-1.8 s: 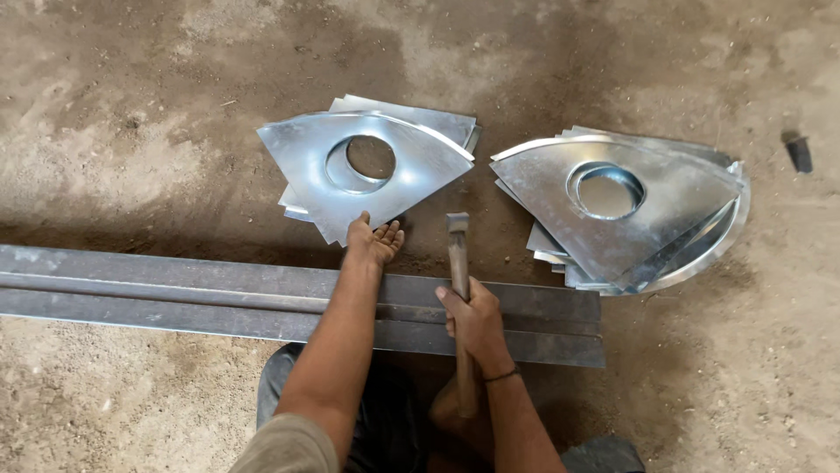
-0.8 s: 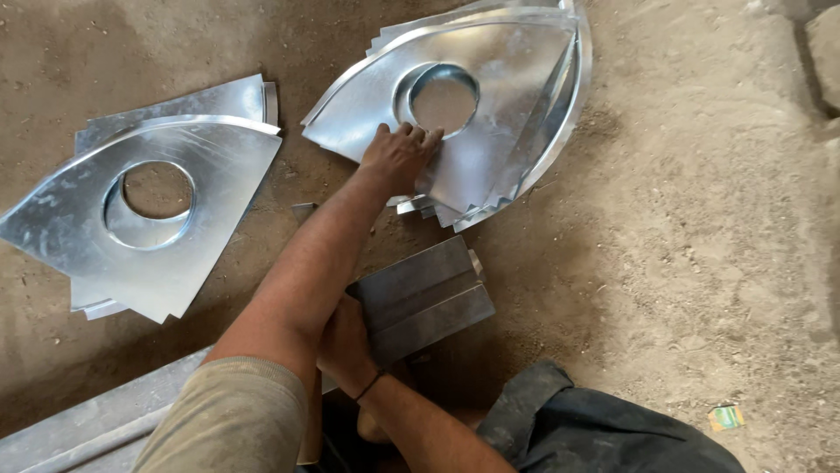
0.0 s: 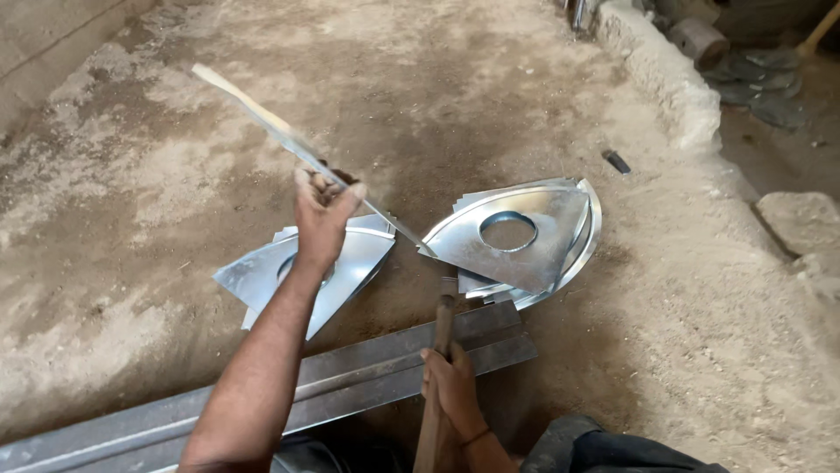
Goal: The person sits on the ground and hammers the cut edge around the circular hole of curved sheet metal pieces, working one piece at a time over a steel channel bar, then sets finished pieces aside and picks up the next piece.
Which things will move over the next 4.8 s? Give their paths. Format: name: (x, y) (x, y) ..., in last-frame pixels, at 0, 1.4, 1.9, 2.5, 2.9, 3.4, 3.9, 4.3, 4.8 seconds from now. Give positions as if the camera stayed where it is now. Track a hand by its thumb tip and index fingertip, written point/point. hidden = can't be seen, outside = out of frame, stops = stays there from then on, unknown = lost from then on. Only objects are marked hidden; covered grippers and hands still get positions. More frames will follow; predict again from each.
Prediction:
hammer with wooden handle: (440, 348) (412, 372) (418, 383) (416, 389) (438, 387) (445, 349) (444, 361) (431, 366) (453, 365)
fan-shaped sheet metal piece with round hole: (319, 164) (373, 324) (358, 328) (353, 311) (364, 312) (380, 296) (376, 294) (367, 298) (364, 298)
left hand: (360, 186)/(330, 167) (276, 271)/(241, 273) (229, 282)/(208, 291) (398, 244)/(353, 262) (419, 242)/(376, 264) (423, 232)/(403, 228) (412, 222)/(395, 233) (410, 226)/(403, 243) (400, 222)/(390, 237)
right hand: (422, 344)/(428, 352) (396, 386)/(410, 387) (414, 382)/(409, 385) (419, 405)/(422, 384) (429, 402)/(438, 391) (451, 382)/(465, 372) (429, 369)/(438, 352) (429, 390)/(440, 382) (440, 367)/(445, 385)

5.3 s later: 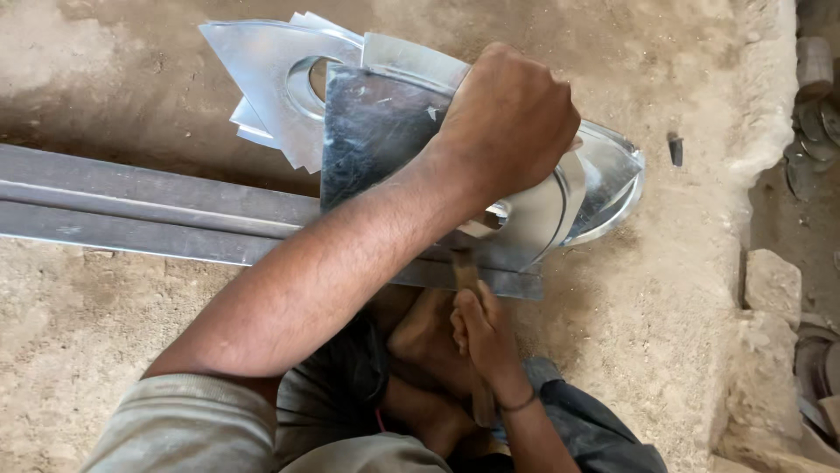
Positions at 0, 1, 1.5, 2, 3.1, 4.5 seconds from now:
hammer with wooden handle: (469, 286) (480, 280) (448, 272) (463, 275) (493, 249) (453, 276)
fan-shaped sheet metal piece with round hole: (450, 177) (438, 173) (439, 167) hidden (442, 157) (453, 162)
left hand: (564, 147)/(521, 146) (560, 136)/(506, 123) (550, 122)/(502, 112) unknown
right hand: (462, 295)/(455, 307) (459, 281)/(436, 303) (442, 279)/(437, 288) (461, 277)/(460, 297) (482, 266)/(486, 264) (461, 282)/(461, 289)

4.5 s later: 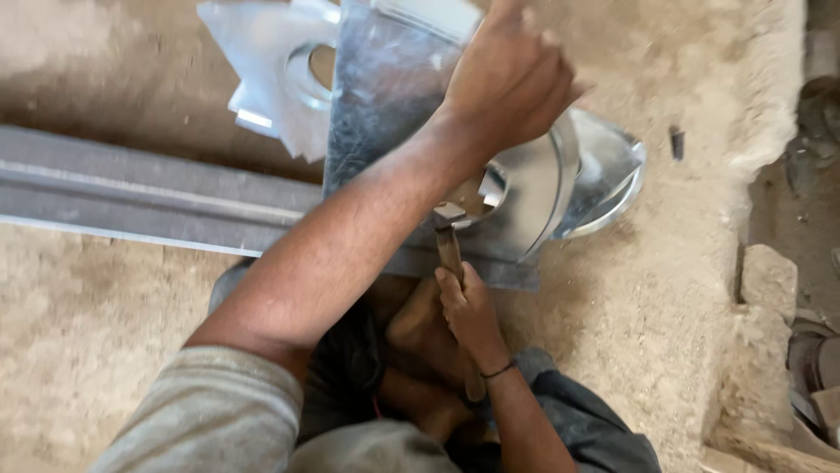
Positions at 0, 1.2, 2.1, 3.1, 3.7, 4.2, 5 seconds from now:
hammer with wooden handle: (451, 267) (455, 262) (419, 256) (430, 256) (435, 262) (470, 257) (464, 256)
left hand: (590, 90)/(533, 85) (394, 127)/(347, 123) (382, 129)/(350, 114) (382, 136)/(349, 120) (382, 136)/(349, 129) (390, 139)/(353, 130) (392, 149)/(356, 136)
right hand: (459, 272)/(459, 280) (442, 267)/(427, 267) (444, 249)/(424, 268) (425, 253)/(417, 273) (428, 258)/(418, 263) (456, 254)/(446, 275) (450, 262)/(438, 278)

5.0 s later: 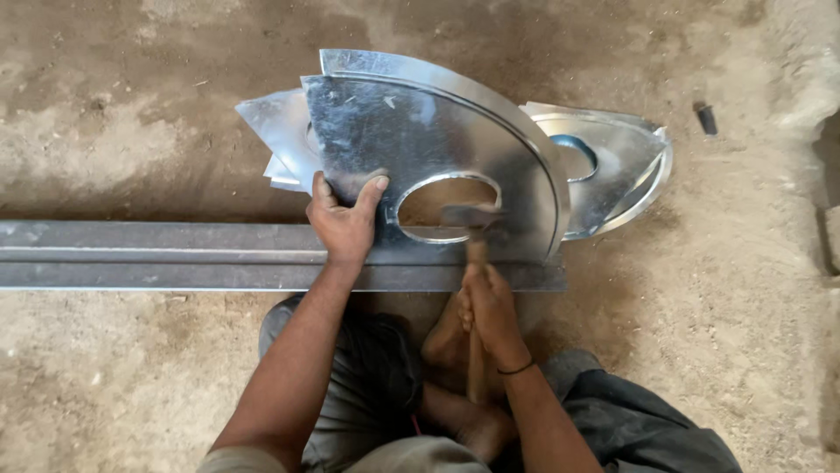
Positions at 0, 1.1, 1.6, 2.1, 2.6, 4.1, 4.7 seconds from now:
hammer with wooden handle: (476, 265) (468, 268) (469, 264) (461, 277) (466, 267) (471, 297) (501, 293)
fan-shaped sheet metal piece with round hole: (440, 171) (443, 173) (445, 166) (442, 165) (447, 175) (498, 225) (484, 197)
left hand: (383, 179)/(353, 175) (381, 172)/(352, 168) (382, 173)/(351, 172) (384, 174)/(353, 176) (392, 184)/(362, 184) (452, 218)/(411, 156) (507, 194)/(483, 110)
right hand: (464, 273)/(456, 290) (461, 267)/(451, 287) (459, 272)/(448, 286) (466, 272)/(466, 281) (456, 276)/(461, 289) (462, 299)/(459, 307) (488, 301)/(481, 310)

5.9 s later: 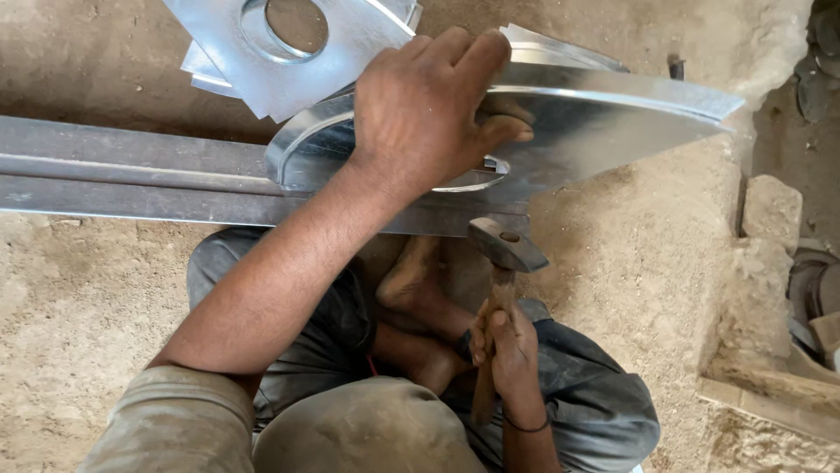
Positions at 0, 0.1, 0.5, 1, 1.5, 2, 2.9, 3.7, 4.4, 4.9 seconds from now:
hammer with wooden handle: (500, 296) (491, 289) (461, 235) (502, 245) (449, 232) (475, 245) (494, 241) (449, 238) (445, 227) (412, 223)
fan-shaped sheet metal piece with round hole: (499, 147) (500, 141) (495, 137) (496, 133) (491, 122) (483, 130) (470, 130) (483, 127) (484, 118) (481, 115)
left hand: (527, 121)/(488, 39) (524, 123)/(491, 40) (519, 119)/(487, 31) (519, 113)/(485, 31) (514, 110)/(486, 14) (521, 99)/(482, 21) (522, 99)/(480, 33) (520, 99)/(488, 17) (503, 96)/(457, 28) (496, 82)/(443, 10)
right hand: (499, 301)/(476, 303) (492, 294)/(471, 299) (460, 250)/(459, 260) (476, 240)/(460, 258) (453, 241)/(443, 261) (464, 241)/(461, 239) (480, 238)/(483, 231) (461, 235)/(445, 258) (444, 237)/(422, 259) (441, 232)/(415, 249)

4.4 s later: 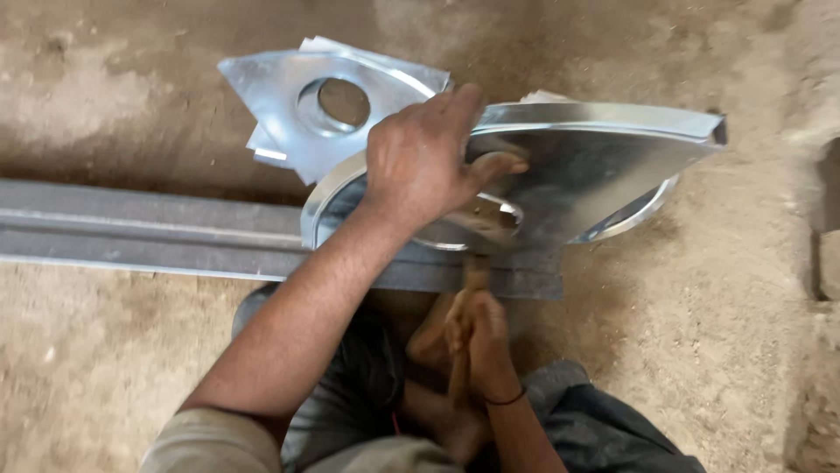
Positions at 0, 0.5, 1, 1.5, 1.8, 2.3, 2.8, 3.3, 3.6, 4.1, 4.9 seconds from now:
hammer with wooden handle: (472, 286) (440, 282) (476, 278) (449, 285) (452, 279) (487, 292) (483, 280) (435, 289) (436, 287) (429, 275) (396, 274)
fan-shaped sheet metal piece with round hole: (501, 188) (497, 186) (482, 181) (470, 176) (466, 175) (456, 183) (458, 180) (469, 180) (468, 176) (450, 171) (425, 157)
left hand: (519, 168)/(472, 114) (511, 157)/(459, 101) (510, 156)/(448, 93) (507, 143)/(445, 80) (507, 139)/(446, 78) (511, 136)/(456, 88) (506, 139)/(454, 96) (492, 133)/(446, 68) (482, 137)/(430, 90) (462, 130)/(415, 69) (443, 111)/(394, 61)
right hand: (471, 296)/(450, 318) (468, 291)/(443, 307) (464, 284)/(446, 306) (457, 286)/(450, 313) (463, 283)/(460, 312) (477, 289)/(479, 300) (470, 283)/(466, 306) (450, 283)/(425, 300) (442, 281)/(416, 299) (435, 277)/(405, 293) (411, 275)/(395, 301)

